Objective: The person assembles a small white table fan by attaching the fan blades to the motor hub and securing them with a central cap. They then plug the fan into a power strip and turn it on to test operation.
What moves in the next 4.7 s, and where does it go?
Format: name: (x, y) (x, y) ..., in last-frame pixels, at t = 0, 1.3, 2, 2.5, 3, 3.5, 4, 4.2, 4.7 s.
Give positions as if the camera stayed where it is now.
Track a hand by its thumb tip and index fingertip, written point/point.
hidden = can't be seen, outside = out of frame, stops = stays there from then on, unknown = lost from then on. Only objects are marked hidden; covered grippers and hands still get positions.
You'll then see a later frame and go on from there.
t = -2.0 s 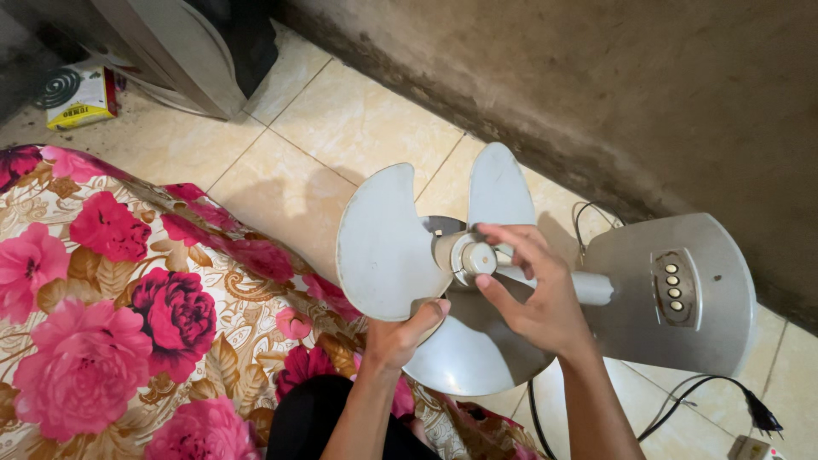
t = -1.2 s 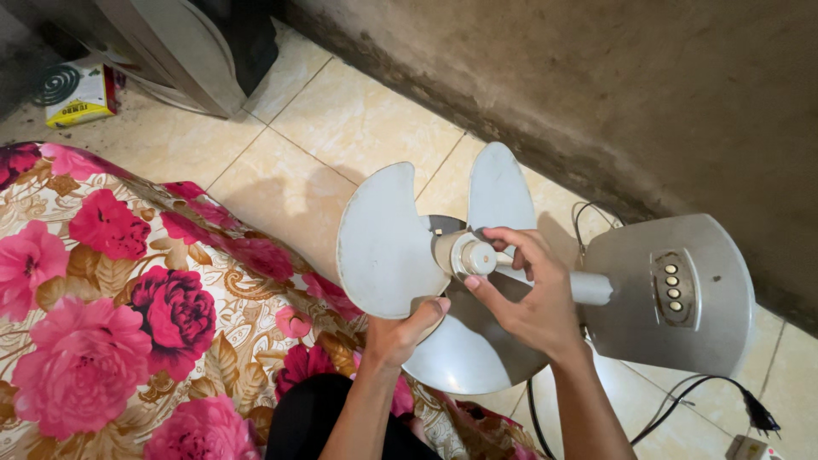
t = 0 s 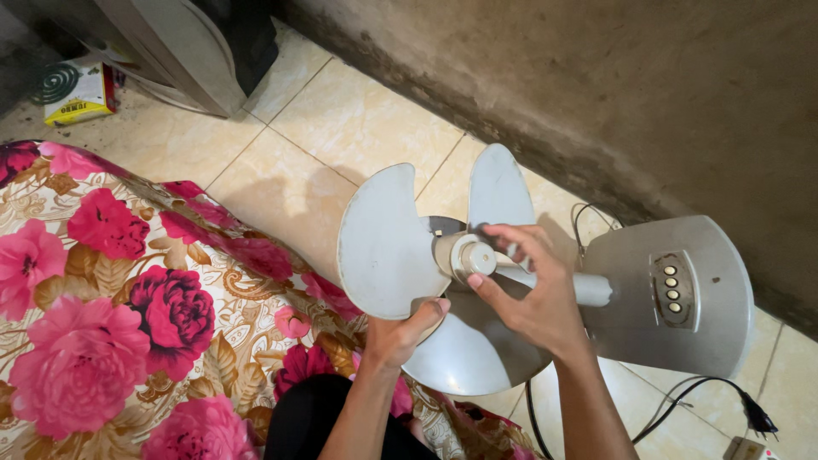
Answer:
right hand: (474, 281)/(487, 233) (483, 279)/(473, 239) (485, 279)/(470, 245) (471, 275)/(483, 240) (473, 283)/(486, 234) (481, 278)/(469, 244) (472, 272)/(491, 246) (477, 279)/(482, 244) (471, 271)/(497, 245)

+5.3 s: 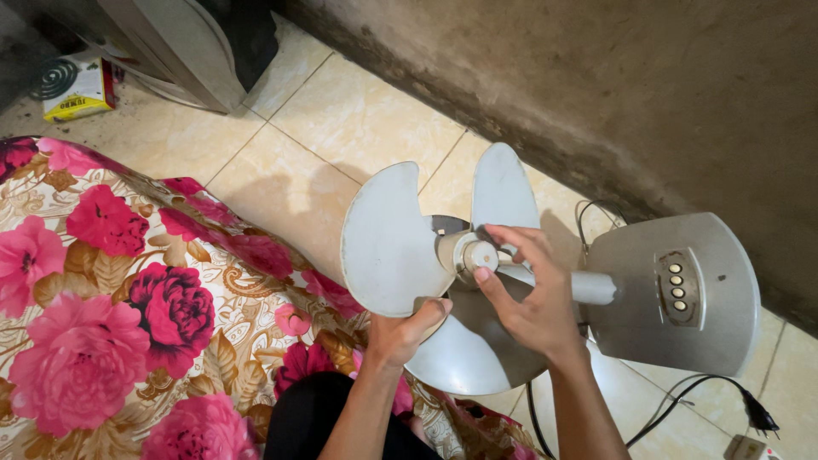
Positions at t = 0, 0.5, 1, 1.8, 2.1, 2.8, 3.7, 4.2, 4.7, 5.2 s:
right hand: (480, 272)/(488, 231) (478, 272)/(478, 238) (468, 272)/(492, 243) (470, 275)/(492, 245) (478, 280)/(479, 241) (478, 279)/(483, 243) (484, 281)/(471, 239) (476, 275)/(483, 239) (473, 277)/(491, 236) (489, 280)/(472, 242)

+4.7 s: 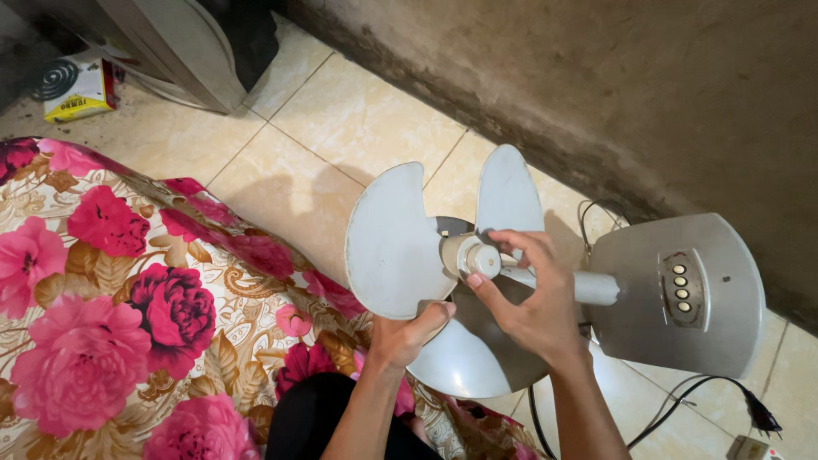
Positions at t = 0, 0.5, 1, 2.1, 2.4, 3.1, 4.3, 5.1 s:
right hand: (474, 278)/(492, 237) (490, 281)/(473, 243) (473, 273)/(488, 245) (482, 283)/(476, 246) (471, 279)/(491, 244) (476, 286)/(481, 245) stops

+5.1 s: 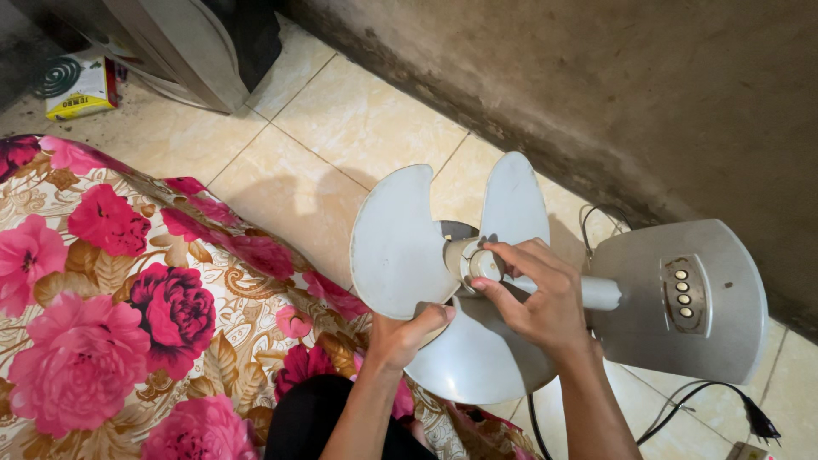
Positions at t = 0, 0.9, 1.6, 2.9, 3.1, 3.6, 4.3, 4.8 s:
left hand: (447, 312)/(439, 278) (448, 298)/(441, 271) (466, 302)/(453, 267) (478, 302)/(463, 276) (479, 302)/(462, 275) (478, 305)/(453, 272) (462, 298)/(443, 272) (472, 298)/(451, 277)
right hand: (474, 284)/(487, 246) (470, 288)/(487, 241) (469, 268)/(489, 248) (470, 275)/(494, 241) (465, 267)/(492, 245) (475, 260)/(495, 249) (472, 275)/(494, 254) (479, 267)/(503, 248)

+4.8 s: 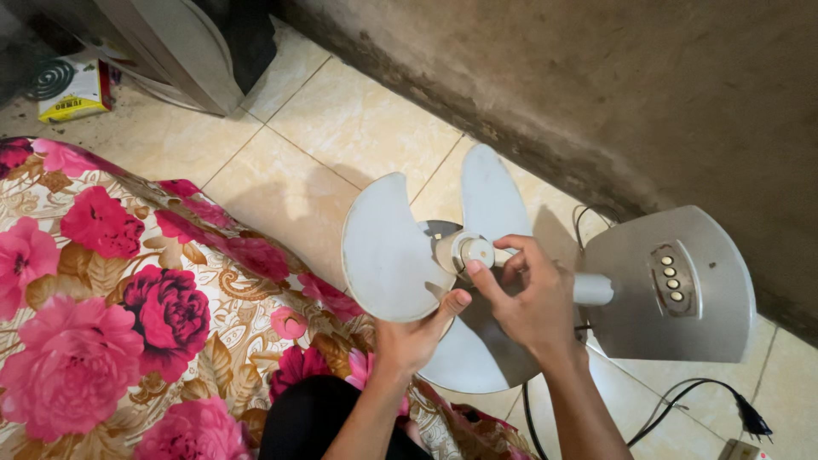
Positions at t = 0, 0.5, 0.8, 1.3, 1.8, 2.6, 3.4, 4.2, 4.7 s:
table fan body with base: (602, 290) (601, 289) (602, 288) (608, 290) (604, 293) (559, 279) (501, 248) (509, 261) (537, 283)
white three-blade fan propeller: (445, 254) (448, 256) (451, 257) (450, 259) (443, 258) (415, 202) (456, 91) (489, 134) (572, 181)
round white blade cap: (478, 253) (480, 254) (485, 259) (479, 262) (468, 259) (444, 201) (485, 103) (521, 132) (605, 190)
left hand: (466, 295)/(446, 275) (464, 294)/(444, 274) (457, 293)/(439, 267) (450, 291)/(434, 262) (435, 288)/(418, 261) (422, 249)/(399, 225) (463, 159)/(443, 127) (472, 220)/(465, 196) (539, 267)/(525, 242)
right hand: (472, 265)/(497, 245) (460, 250)/(481, 245) (464, 258)/(487, 254) (512, 271)/(517, 252) (696, 325)/(790, 325) (645, 325)/(661, 311) (529, 326)/(540, 307) (504, 342)/(553, 318) (521, 352)/(571, 319)

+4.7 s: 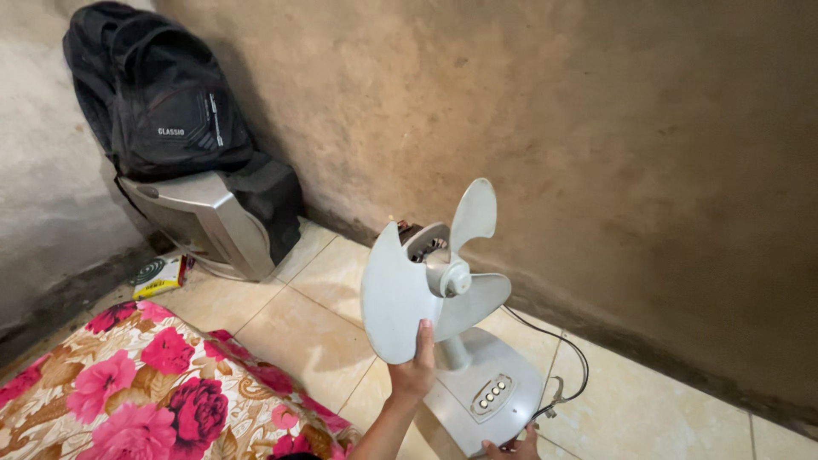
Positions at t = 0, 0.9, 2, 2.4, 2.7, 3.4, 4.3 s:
table fan body with base: (452, 350) (464, 344) (491, 362) stops
white three-blade fan propeller: (436, 277) (467, 293) (491, 311) (491, 299) (483, 292) (501, 300) (508, 310)
round white blade cap: (459, 281) (491, 299) (510, 322) (517, 310) (519, 308) stops
left hand: (426, 325)/(421, 314) (451, 338)/(444, 328) (455, 365)/(456, 369) (469, 372)/(471, 382) (468, 377)/(470, 371) (478, 390)/(482, 397) (484, 392)/(479, 406)
right hand: (479, 430)/(523, 402) (499, 405)/(501, 401) (523, 347)/(525, 329) (528, 317)/(532, 309) (533, 309)/(534, 308) (535, 311)/(537, 315) (536, 314)/(541, 311)

